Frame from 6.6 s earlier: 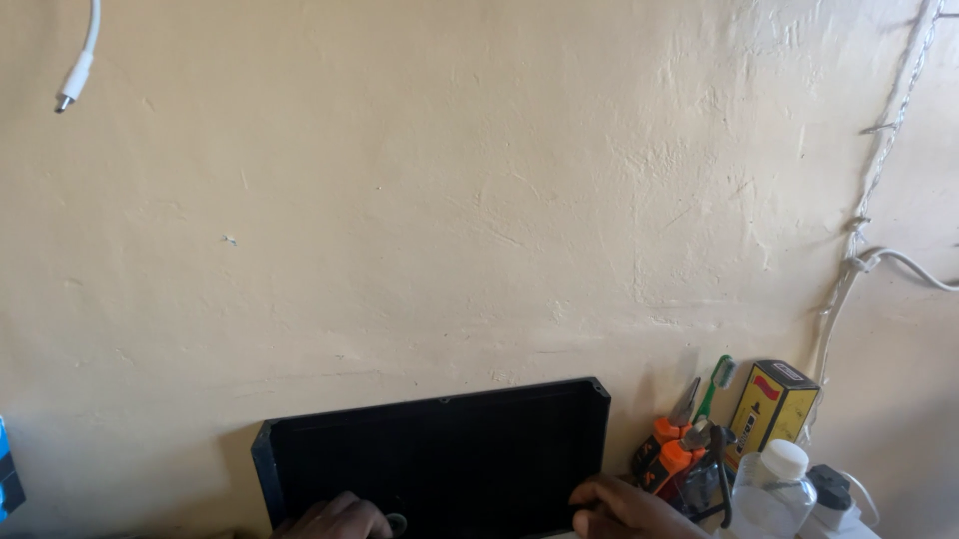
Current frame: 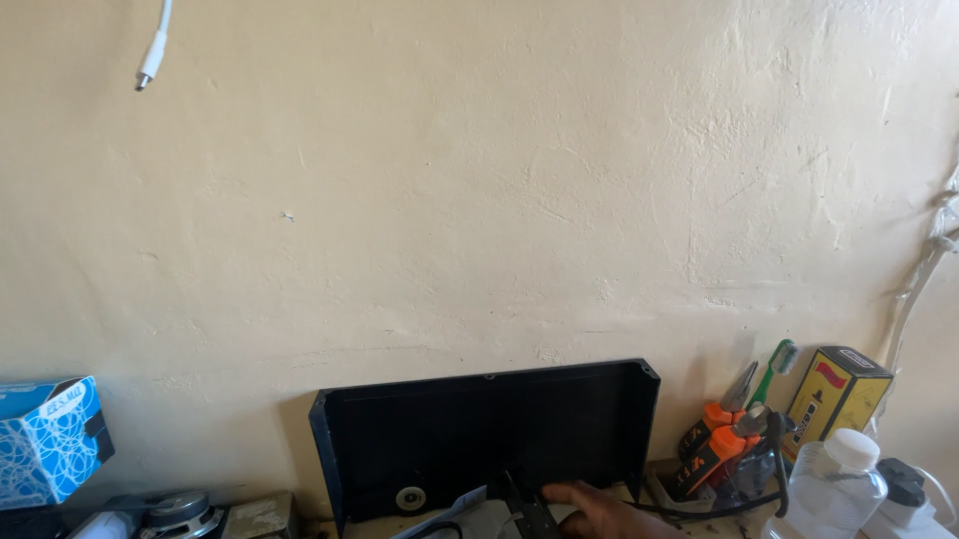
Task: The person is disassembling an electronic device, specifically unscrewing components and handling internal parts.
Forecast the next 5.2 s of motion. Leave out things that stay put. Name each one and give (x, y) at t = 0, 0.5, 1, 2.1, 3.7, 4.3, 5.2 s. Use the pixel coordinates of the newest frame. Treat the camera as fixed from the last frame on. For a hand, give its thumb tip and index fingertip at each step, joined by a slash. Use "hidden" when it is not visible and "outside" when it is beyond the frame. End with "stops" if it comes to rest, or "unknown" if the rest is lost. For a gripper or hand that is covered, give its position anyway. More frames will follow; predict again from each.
opened electronic device with black front panel and green circuit board: (494, 515) (490, 516) (490, 521) (513, 508) (472, 481) (469, 490) (475, 498)
right hand: outside/(542, 494) outside/(520, 490) (540, 534)/(525, 482) (547, 522)/(514, 525) unknown

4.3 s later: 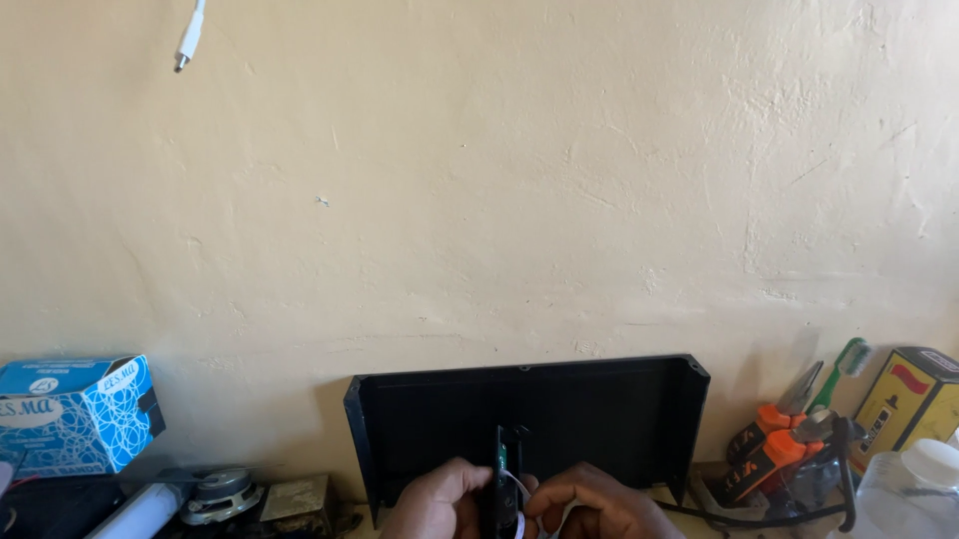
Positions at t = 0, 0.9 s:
left hand: (487, 459)/(532, 477) (514, 458)/(549, 462)
right hand: outside/(523, 512) (548, 535)/(543, 515)

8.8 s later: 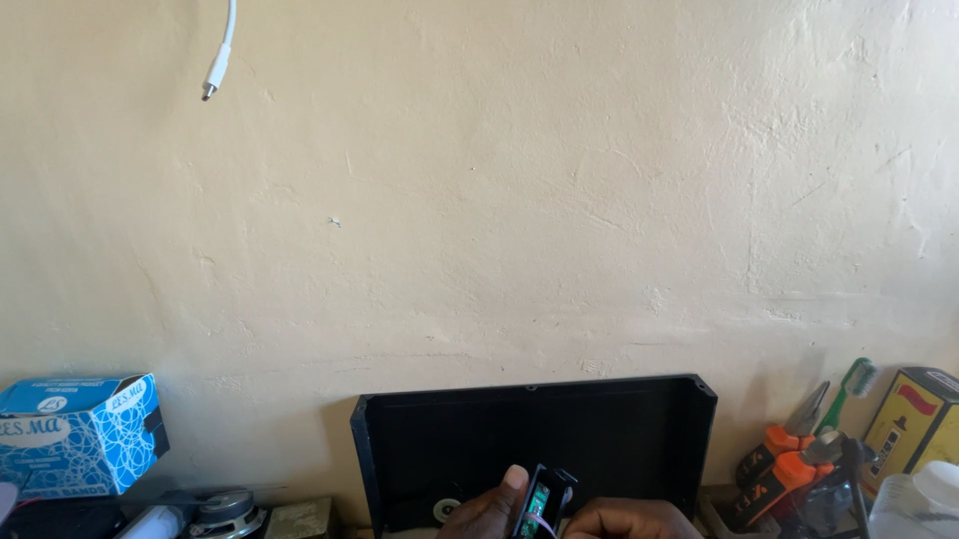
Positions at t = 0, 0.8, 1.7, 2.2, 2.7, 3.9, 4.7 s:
opened electronic device with black front panel and green circuit board: (542, 505) (544, 509) (543, 515) (546, 519) (545, 519) (521, 517) (527, 505)
left hand: (522, 466)/(544, 507) (523, 467)/(539, 516) (522, 465)/(538, 518) (526, 464)/(536, 523) (526, 465)/(534, 525) (500, 450)/(556, 493) (518, 461)/(558, 489)

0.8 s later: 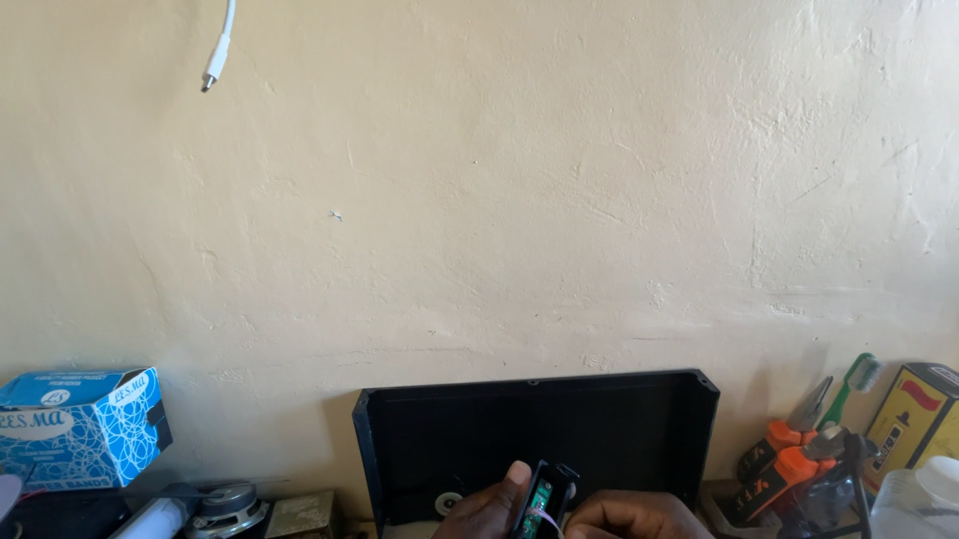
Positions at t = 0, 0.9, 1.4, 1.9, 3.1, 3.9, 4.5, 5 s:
opened electronic device with black front panel and green circuit board: (545, 502) (545, 507) (547, 511) (547, 511) (523, 509) (528, 498) (517, 497) (500, 504)
yellow and black screwdriver: hidden hidden hidden hidden outside outside (701, 481) (657, 472)
left hand: (525, 460)/(541, 508) (524, 458)/(540, 511) (528, 457)/(537, 515) (528, 458)/(536, 517) (502, 442)/(558, 485) (520, 453)/(559, 481) (500, 463)/(545, 475) (490, 441)/(523, 457)
right hand: (569, 533)/outside (568, 532)/outside (566, 527)/outside (566, 529)/outside (629, 475)/(692, 510) (718, 511)/(733, 531) (761, 521)/(709, 469) (709, 492)/(650, 465)

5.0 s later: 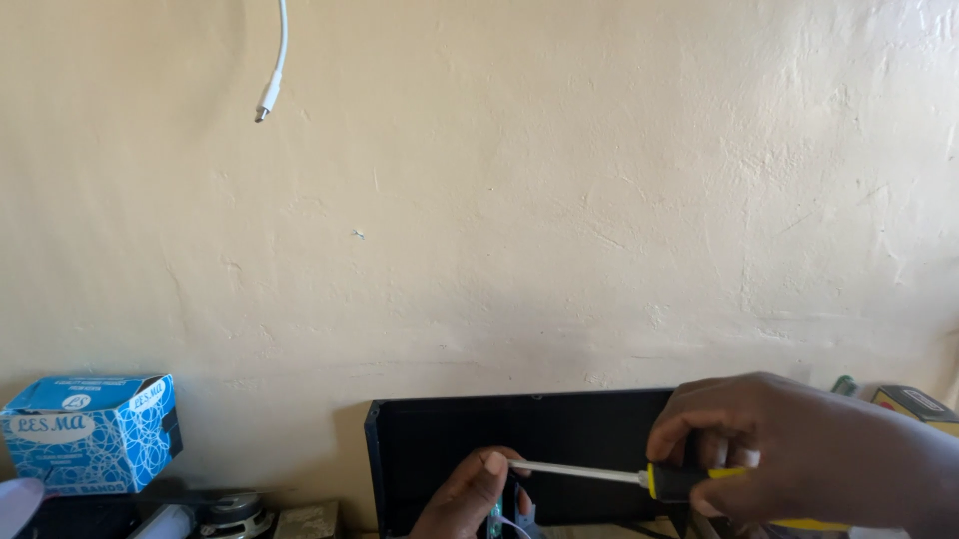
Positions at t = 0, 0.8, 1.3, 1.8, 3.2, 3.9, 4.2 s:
opened electronic device with black front panel and green circuit board: (505, 512) (503, 519) (516, 524) (514, 524) (513, 533) (510, 537) (506, 537)
yellow and black screwdriver: (659, 481) (639, 397) (628, 408) (621, 409) (614, 417) (616, 427) (609, 421)
left hand: (497, 450)/(527, 467) (481, 449)/(516, 470) (502, 451)/(549, 496) (504, 452)/(547, 495) (504, 454)/(546, 499) (508, 462)/(547, 518) (500, 463)/(534, 515)
right hand: (710, 499)/(653, 474) (687, 387)/(681, 361) (658, 381)/(650, 350) (651, 385)/(641, 351) (661, 409)/(629, 364) (660, 417)/(618, 388) (652, 351)/(621, 367)

